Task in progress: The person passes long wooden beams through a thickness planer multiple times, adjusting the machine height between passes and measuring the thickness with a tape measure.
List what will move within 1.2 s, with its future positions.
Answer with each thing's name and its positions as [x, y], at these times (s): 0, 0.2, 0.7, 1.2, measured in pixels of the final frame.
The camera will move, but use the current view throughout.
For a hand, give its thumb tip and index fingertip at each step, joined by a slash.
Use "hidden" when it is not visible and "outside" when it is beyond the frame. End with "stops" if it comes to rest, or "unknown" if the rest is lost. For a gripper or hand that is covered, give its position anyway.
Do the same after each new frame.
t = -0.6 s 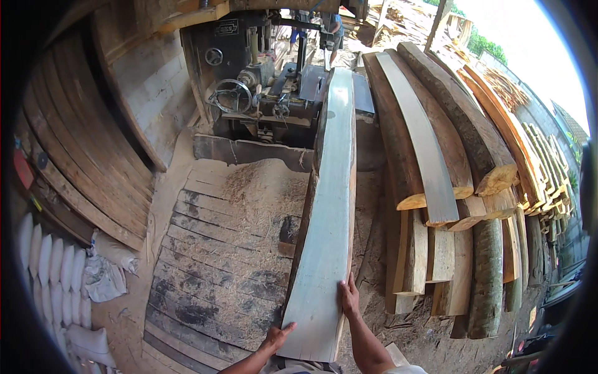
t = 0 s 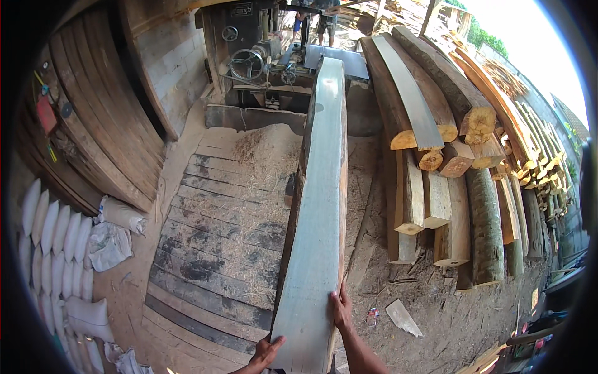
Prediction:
long pale wooden beam with bark edges: [320, 194] [318, 195] [316, 183] [315, 179]
left hand: [284, 338]/[278, 337] [281, 337]/[276, 336] [276, 326]/[271, 330] [273, 320]/[267, 323]
right hand: [333, 291]/[344, 282] [329, 292]/[341, 285] [326, 280]/[338, 273] [321, 275]/[334, 268]

